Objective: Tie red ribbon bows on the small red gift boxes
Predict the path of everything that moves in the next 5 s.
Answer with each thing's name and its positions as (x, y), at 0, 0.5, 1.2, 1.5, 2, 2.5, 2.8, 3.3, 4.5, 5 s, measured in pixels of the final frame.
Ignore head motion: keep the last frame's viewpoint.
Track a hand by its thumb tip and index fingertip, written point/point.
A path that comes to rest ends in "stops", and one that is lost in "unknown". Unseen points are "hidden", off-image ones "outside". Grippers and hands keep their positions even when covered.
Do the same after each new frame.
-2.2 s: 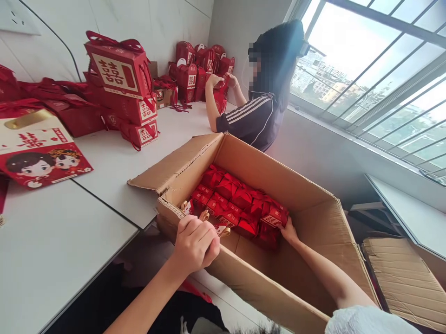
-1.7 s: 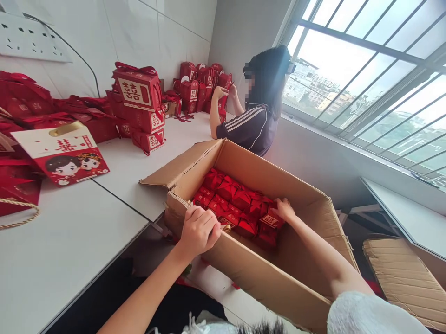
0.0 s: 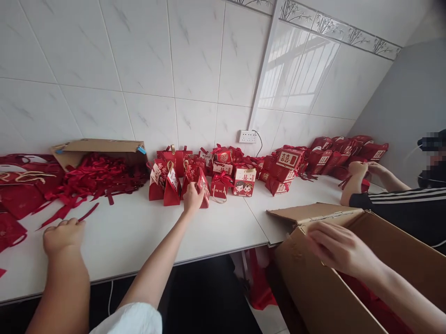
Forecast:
red gift box with bride illustration: (202, 187) (203, 213) (207, 210) (209, 211) (209, 212) (209, 212) (210, 213) (215, 221) (236, 232) (237, 233)
left hand: (202, 189)/(199, 186) (194, 202)/(193, 205) (210, 199)/(208, 199) (212, 195)/(209, 201) (211, 195)/(210, 202) (210, 195)/(210, 196) (208, 201)/(207, 202) (213, 197)/(210, 198) (234, 200)/(241, 194) (232, 200)/(239, 189)
right hand: (307, 238)/(310, 244) (212, 193)/(210, 191) (212, 193)/(208, 191) (215, 200)/(213, 199) (215, 203)/(213, 203) (215, 201)/(216, 203) (215, 201)/(216, 204) (224, 195)/(221, 196) (241, 204)/(240, 204) (246, 199)/(239, 203)

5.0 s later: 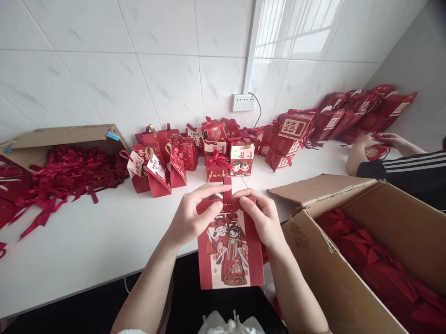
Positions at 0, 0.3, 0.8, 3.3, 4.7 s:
red gift box with bride illustration: (230, 245) (259, 201) (311, 210) hidden hidden
red patterned gift box with gold loop: (177, 169) (177, 169) (177, 169) (175, 168) (226, 216)
left hand: (222, 200)/(231, 183) (239, 217)/(231, 183) (294, 225)/(269, 175) (170, 162)/(168, 161) (226, 200)/(230, 199)
right hand: (240, 197)/(232, 201) (303, 186)/(294, 186) (349, 221)/(337, 211) (284, 215)/(295, 222) (234, 202)/(236, 206)

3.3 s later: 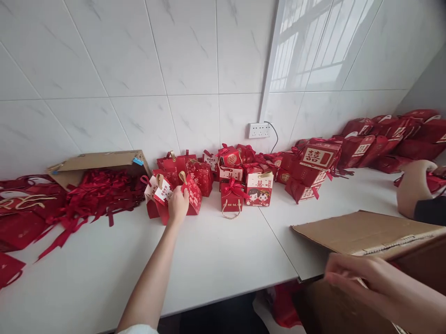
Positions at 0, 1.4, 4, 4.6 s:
red patterned gift box with gold loop: (191, 196) (246, 265) hidden hidden
red window gift box with gold loop: (164, 199) (164, 199) (286, 253) (311, 274)
left hand: (186, 189)/(185, 187) (246, 243)/(249, 242) (271, 234)/(267, 234) (302, 249)/(295, 242)
right hand: (325, 277)/(342, 289) (255, 246)/(257, 251) unknown

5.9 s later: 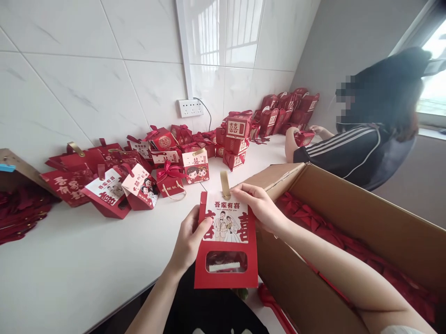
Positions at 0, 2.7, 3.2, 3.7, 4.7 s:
red window gift box with gold loop: (226, 239) outside hidden hidden hidden
cartoon couple gift box with red loop: (140, 187) (140, 187) (140, 187) (155, 212) (203, 227)
left hand: (212, 217)/(213, 210) (330, 300)/(342, 280) (188, 200)/(180, 187) (142, 212)/(143, 208) (196, 221)/(198, 216)
right hand: (231, 191)/(233, 199) (427, 323)/outside unknown

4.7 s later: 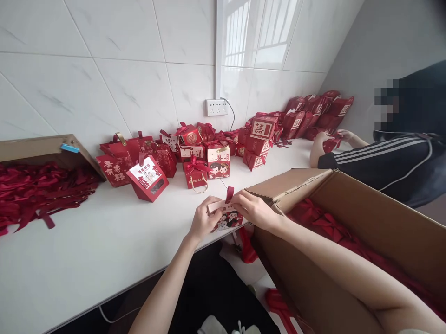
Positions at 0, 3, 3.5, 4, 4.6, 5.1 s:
cartoon couple gift box with red loop: (226, 216) outside hidden hidden hidden hidden
red window gift box with red loop: (148, 178) (148, 178) (148, 178) (162, 178) (203, 219) (212, 218)
left hand: (221, 209)/(223, 206) (321, 259)/(330, 251) (306, 253)/(317, 245) (151, 170)/(146, 168) (186, 209)/(188, 209) (202, 199)/(203, 195)
right hand: (234, 204)/(231, 205) outside unknown

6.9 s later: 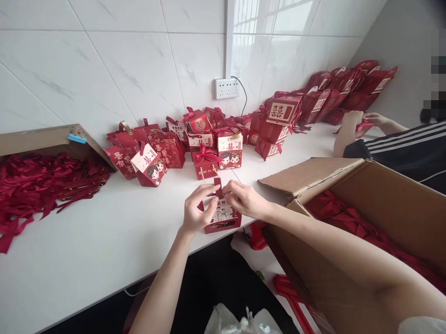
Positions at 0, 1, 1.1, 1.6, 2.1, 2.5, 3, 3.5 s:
red window gift box with red loop: (222, 212) (221, 212) (222, 213) (222, 213) (222, 214) (237, 237) (341, 201) (435, 234)
left hand: (216, 197)/(221, 188) (215, 196)/(219, 186) (215, 197)/(219, 186) (215, 197)/(220, 184) (210, 200)/(203, 175) (223, 225)/(223, 201) (313, 227)/(282, 175) (436, 202)/(425, 183)
right hand: (227, 196)/(224, 198) (224, 196)/(223, 199) (225, 197)/(224, 198) (224, 196)/(224, 199) (224, 194)/(222, 197) (242, 188)/(237, 192) (396, 195)/(380, 199) (433, 225)/(405, 223)

